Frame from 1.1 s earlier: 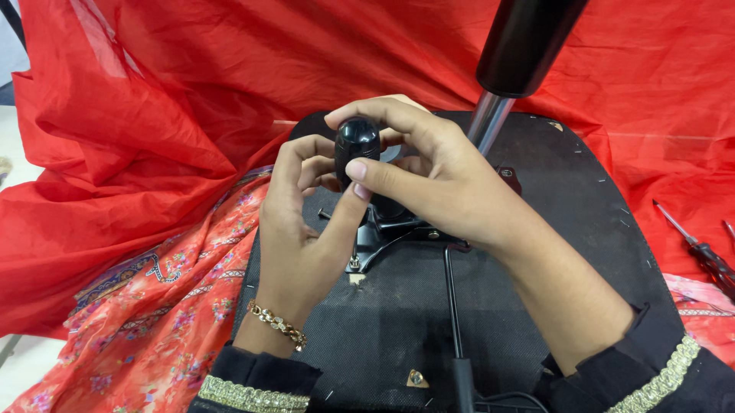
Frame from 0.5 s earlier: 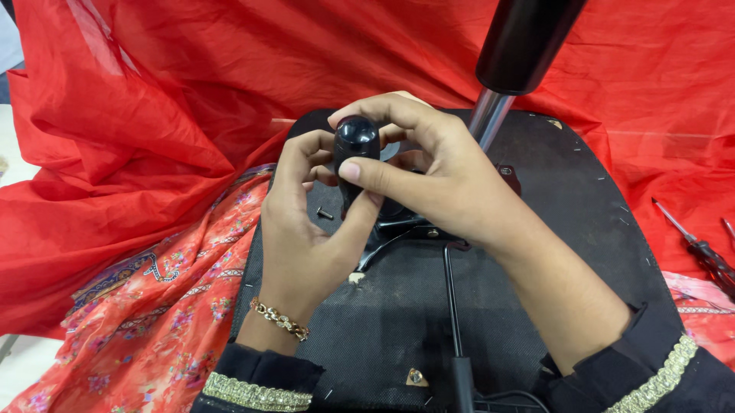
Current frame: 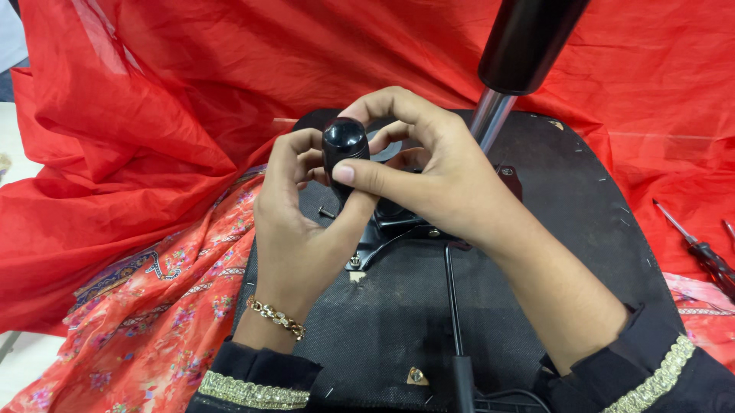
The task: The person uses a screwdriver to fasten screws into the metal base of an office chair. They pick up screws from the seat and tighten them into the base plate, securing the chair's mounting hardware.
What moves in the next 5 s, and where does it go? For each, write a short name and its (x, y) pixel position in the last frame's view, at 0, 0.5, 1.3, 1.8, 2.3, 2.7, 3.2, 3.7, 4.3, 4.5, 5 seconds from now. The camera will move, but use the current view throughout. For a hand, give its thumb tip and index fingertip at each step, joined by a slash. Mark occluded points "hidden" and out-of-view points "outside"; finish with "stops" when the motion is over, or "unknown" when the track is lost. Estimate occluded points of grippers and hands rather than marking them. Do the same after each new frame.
black-handled screwdriver: (346, 151) (349, 156) (355, 152) (357, 151) (363, 151) (352, 151) (358, 149) (373, 153) (360, 153) (356, 154) (365, 150)
left hand: (373, 180)/(336, 146) (374, 192)/(335, 150) (374, 183)/(342, 141) (380, 178)/(345, 138) (379, 176)/(345, 136) (364, 181)/(336, 135) (370, 177)/(349, 130) (390, 183)/(363, 142) (380, 178)/(347, 150) (380, 187)/(351, 149) (384, 183)/(355, 135)
right hand: (336, 176)/(337, 129) (329, 183)/(341, 126) (350, 170)/(343, 118) (345, 167)/(338, 115) (350, 174)/(346, 120) (363, 171)/(349, 121) (361, 171)/(339, 121) (336, 170)/(358, 130) (358, 183)/(350, 116) (349, 186)/(347, 135) (344, 175)/(354, 126)

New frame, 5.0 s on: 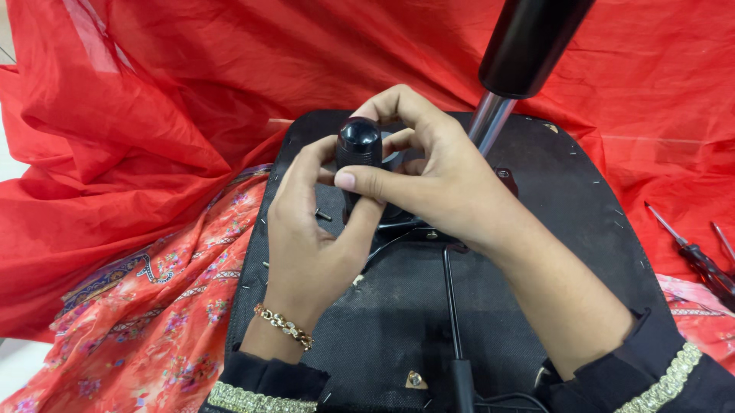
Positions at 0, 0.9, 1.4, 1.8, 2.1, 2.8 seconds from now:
left hand: (378, 186)/(349, 139) (373, 179)/(340, 147) (369, 179)/(334, 138) (370, 190)/(337, 128) (378, 194)/(339, 150) (368, 181)/(338, 128)
right hand: (339, 179)/(348, 130) (356, 180)/(340, 129) (353, 185)/(339, 134) (335, 189)/(333, 136) (327, 195)/(341, 139) (326, 190)/(339, 120)

